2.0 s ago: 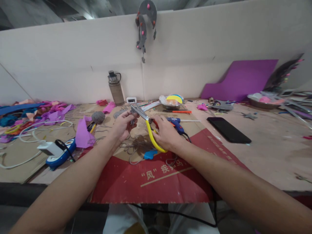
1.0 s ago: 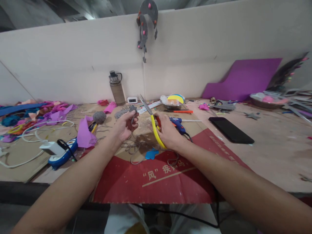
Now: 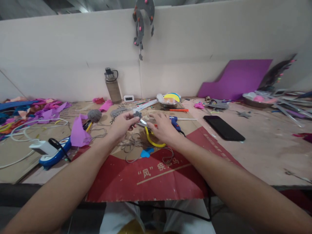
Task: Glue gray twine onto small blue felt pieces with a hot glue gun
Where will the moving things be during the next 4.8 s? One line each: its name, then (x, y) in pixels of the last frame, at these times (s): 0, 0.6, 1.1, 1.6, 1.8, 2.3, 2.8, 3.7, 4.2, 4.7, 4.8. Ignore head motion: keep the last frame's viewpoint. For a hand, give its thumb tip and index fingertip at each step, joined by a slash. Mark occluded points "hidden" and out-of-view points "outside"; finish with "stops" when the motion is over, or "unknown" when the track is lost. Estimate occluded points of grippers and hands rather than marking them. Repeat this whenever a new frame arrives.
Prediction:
small gray felt star: (137, 115) (151, 117) (150, 116) (151, 114) (151, 115) (151, 115) (150, 116) (150, 116) (154, 115) (152, 117) (150, 120)
left hand: (141, 118)/(137, 120) (144, 117)/(146, 122) (145, 126)/(144, 120) (146, 126)/(146, 122) (147, 126)/(147, 124) (146, 126)/(145, 127) (144, 125)/(143, 125) (145, 124)/(144, 125) (140, 123)/(140, 122) (125, 119)/(121, 122) (123, 118)/(118, 120)
right hand: (148, 124)/(148, 119) (152, 115)/(153, 118) (152, 115)/(153, 118) (152, 113)/(155, 116) (153, 113)/(155, 116) (153, 113)/(155, 116) (152, 114)/(154, 116) (152, 114)/(154, 117) (155, 113)/(158, 114) (154, 116)/(157, 116) (152, 118)/(155, 118)

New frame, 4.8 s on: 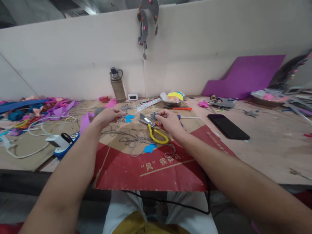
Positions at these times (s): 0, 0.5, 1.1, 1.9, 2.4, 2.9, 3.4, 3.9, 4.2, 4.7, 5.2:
scissors with yellow and red handles: (155, 130) (155, 130) (155, 130) (155, 130) (155, 130) (155, 130) (155, 130) (153, 129) (153, 129) (160, 106) (169, 109)
small gray felt star: (153, 117) (146, 119) (140, 111) (139, 112) stops
left hand: (127, 115)/(123, 117) (120, 114)/(114, 117) (114, 111)/(111, 116) (116, 117)/(116, 118) (114, 114)/(114, 116) (120, 104)/(120, 105) (134, 113)/(133, 115) (144, 121)/(142, 123) (151, 138)/(150, 138) (148, 139)/(146, 140) (145, 118)/(143, 120)
right hand: (155, 115)/(158, 115) (149, 118)/(151, 119) (142, 110)/(143, 112) (144, 110)/(144, 109) (146, 108)/(142, 108) (154, 111)/(155, 114) (157, 113)/(156, 113) (157, 133)/(158, 133) (163, 134)/(158, 130) (170, 117)/(169, 109) (173, 117)/(170, 111)

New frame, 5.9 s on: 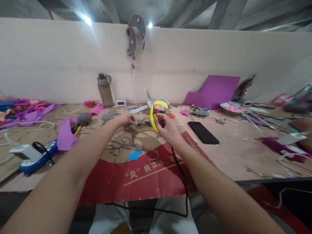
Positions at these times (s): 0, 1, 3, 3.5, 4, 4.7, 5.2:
scissors with yellow and red handles: (153, 114) (155, 111) (147, 118) (147, 118) (147, 116) (147, 121) (185, 102)
small gray felt star: (138, 122) (108, 104) hidden hidden hidden hidden hidden
left hand: (133, 124)/(134, 122) (107, 102)/(107, 103) unknown
right hand: (156, 124)/(154, 116) (156, 122)/(156, 113) (149, 129)/(149, 121) (149, 130)/(148, 121) (146, 128)/(147, 120) (150, 131)/(147, 122) (183, 113)/(182, 100)

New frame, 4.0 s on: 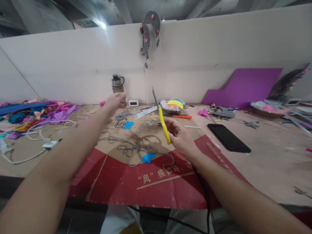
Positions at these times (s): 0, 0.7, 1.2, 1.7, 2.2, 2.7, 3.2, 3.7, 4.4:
scissors with yellow and red handles: (162, 117) (162, 123) (210, 102) (220, 161) (197, 143) (202, 144) (206, 145) stops
left hand: (125, 94)/(128, 96) (154, 121)/(148, 127) (140, 117)/(137, 120) (135, 118)/(132, 112) (130, 118)/(131, 116) (134, 121)/(135, 122) (138, 122)/(138, 123) (141, 123)/(140, 124) (144, 119)/(145, 128)
right hand: (161, 130)/(161, 121) (165, 133)/(162, 123) (206, 115)/(205, 99) (219, 165)/(222, 169) (208, 148)/(199, 142) (182, 139)/(179, 139) (170, 163)/(165, 163) (166, 142)/(162, 146) (144, 125)/(145, 127)

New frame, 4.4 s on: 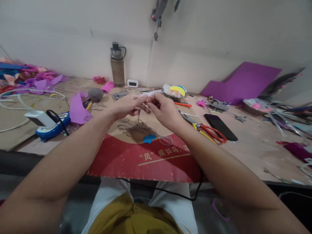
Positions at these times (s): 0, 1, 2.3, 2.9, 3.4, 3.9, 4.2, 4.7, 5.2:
small blue felt piece: (147, 140) (148, 139) (155, 110) (153, 108) (153, 105) (157, 114) (151, 103) (147, 105) hidden
gray twine: (136, 125) (135, 125) (139, 127) (139, 126) (140, 125) (142, 126) (145, 125) (145, 125) (141, 124)
left hand: (151, 97)/(149, 107) (143, 100)/(140, 104) (155, 108)/(151, 112) (152, 100)/(150, 109) (154, 106)/(151, 107) (158, 115)/(155, 116) (152, 104)/(146, 107) (151, 106)/(141, 106) (150, 112)/(153, 107)
right hand: (149, 104)/(149, 106) (149, 138)/(145, 140) (154, 109)/(158, 108) (155, 106)/(157, 108) (160, 101)/(155, 105) (158, 101)/(153, 101) (164, 96)/(161, 97) (157, 102)/(157, 104) (154, 104)/(151, 104)

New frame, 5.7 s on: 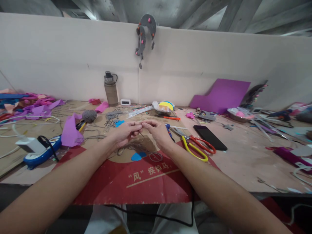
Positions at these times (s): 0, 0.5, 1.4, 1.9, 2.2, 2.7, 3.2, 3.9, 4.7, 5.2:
blue hot glue gun: (168, 128) (164, 123) (156, 113) (153, 115) (153, 115) (153, 115) (153, 115) (156, 125) (149, 126) hidden
left hand: (144, 127)/(142, 129) (137, 122)/(135, 125) (130, 120)/(130, 121) (131, 120)/(131, 121) (131, 120)/(131, 122) (132, 120)/(131, 122) (132, 120)/(131, 122) (137, 120)/(136, 122) (138, 120)/(136, 124) (141, 124)/(138, 130)

